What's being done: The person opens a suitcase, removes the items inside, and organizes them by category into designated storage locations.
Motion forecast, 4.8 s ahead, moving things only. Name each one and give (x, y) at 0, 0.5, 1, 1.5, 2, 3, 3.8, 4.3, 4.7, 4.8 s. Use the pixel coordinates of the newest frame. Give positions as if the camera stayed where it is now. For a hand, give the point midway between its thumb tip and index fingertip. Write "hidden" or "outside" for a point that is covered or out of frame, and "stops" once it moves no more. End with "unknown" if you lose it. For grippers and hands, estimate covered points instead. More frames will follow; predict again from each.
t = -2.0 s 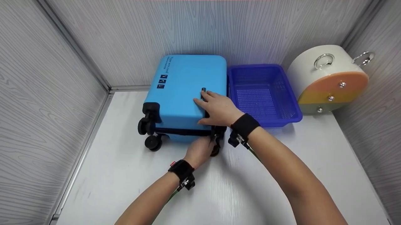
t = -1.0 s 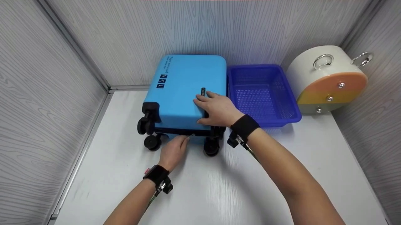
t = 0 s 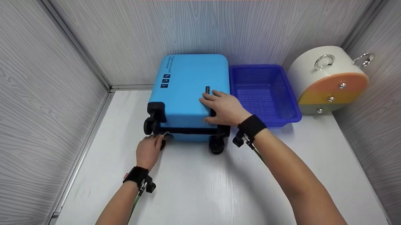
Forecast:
blue hard-shell suitcase: (189, 98) (189, 98) (190, 97) (190, 96) (190, 96) (189, 96) (188, 96) (185, 92) (179, 89) (176, 89)
left hand: (161, 135) (149, 135) (143, 120) (145, 112) (136, 99) unknown

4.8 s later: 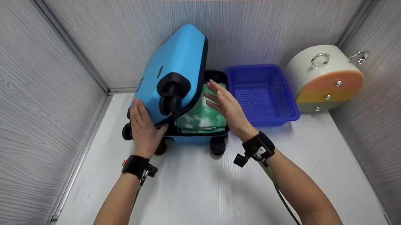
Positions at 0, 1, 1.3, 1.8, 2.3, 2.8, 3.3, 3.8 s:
blue hard-shell suitcase: (175, 92) (153, 99) (154, 101) (157, 106) (151, 106) (149, 104) (149, 105) hidden
left hand: (152, 108) (102, 107) (99, 115) (112, 125) (103, 129) (96, 130) (153, 102) unknown
right hand: (211, 85) (217, 130) (216, 130) (216, 129) (208, 129) (203, 128) (204, 128) unknown

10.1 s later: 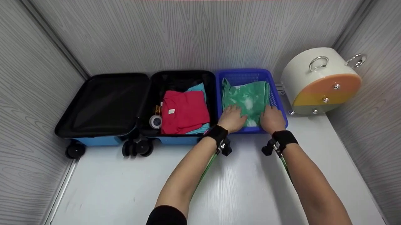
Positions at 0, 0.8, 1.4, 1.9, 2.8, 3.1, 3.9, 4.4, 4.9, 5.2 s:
red garment: (185, 111) (185, 111) (185, 111) (186, 111) (184, 111) (184, 111) (187, 111) (193, 105) (217, 95) (234, 94)
left hand: (240, 109) (242, 119) (187, 100) (166, 113) (167, 120) (165, 116) (172, 108) (185, 99) (211, 95) (227, 98)
right hand: (259, 105) (254, 119) (239, 100) (210, 108) (198, 117) (198, 110) (197, 107) (193, 101) (217, 95) (233, 95)

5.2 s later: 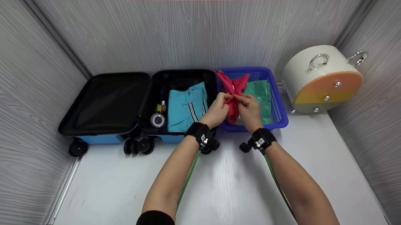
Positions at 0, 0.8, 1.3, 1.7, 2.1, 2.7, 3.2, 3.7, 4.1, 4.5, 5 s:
red garment: (233, 92) (245, 101) (246, 103) stops
left hand: (227, 97) (238, 109) (234, 115) (235, 115) (219, 102) (174, 102) (168, 113) (169, 118) (170, 113) (172, 116) (169, 108)
right hand: (232, 94) (251, 103) (254, 111) (251, 113) (248, 106) (219, 97) (201, 108) (196, 112) (199, 112) (199, 116) (197, 112)

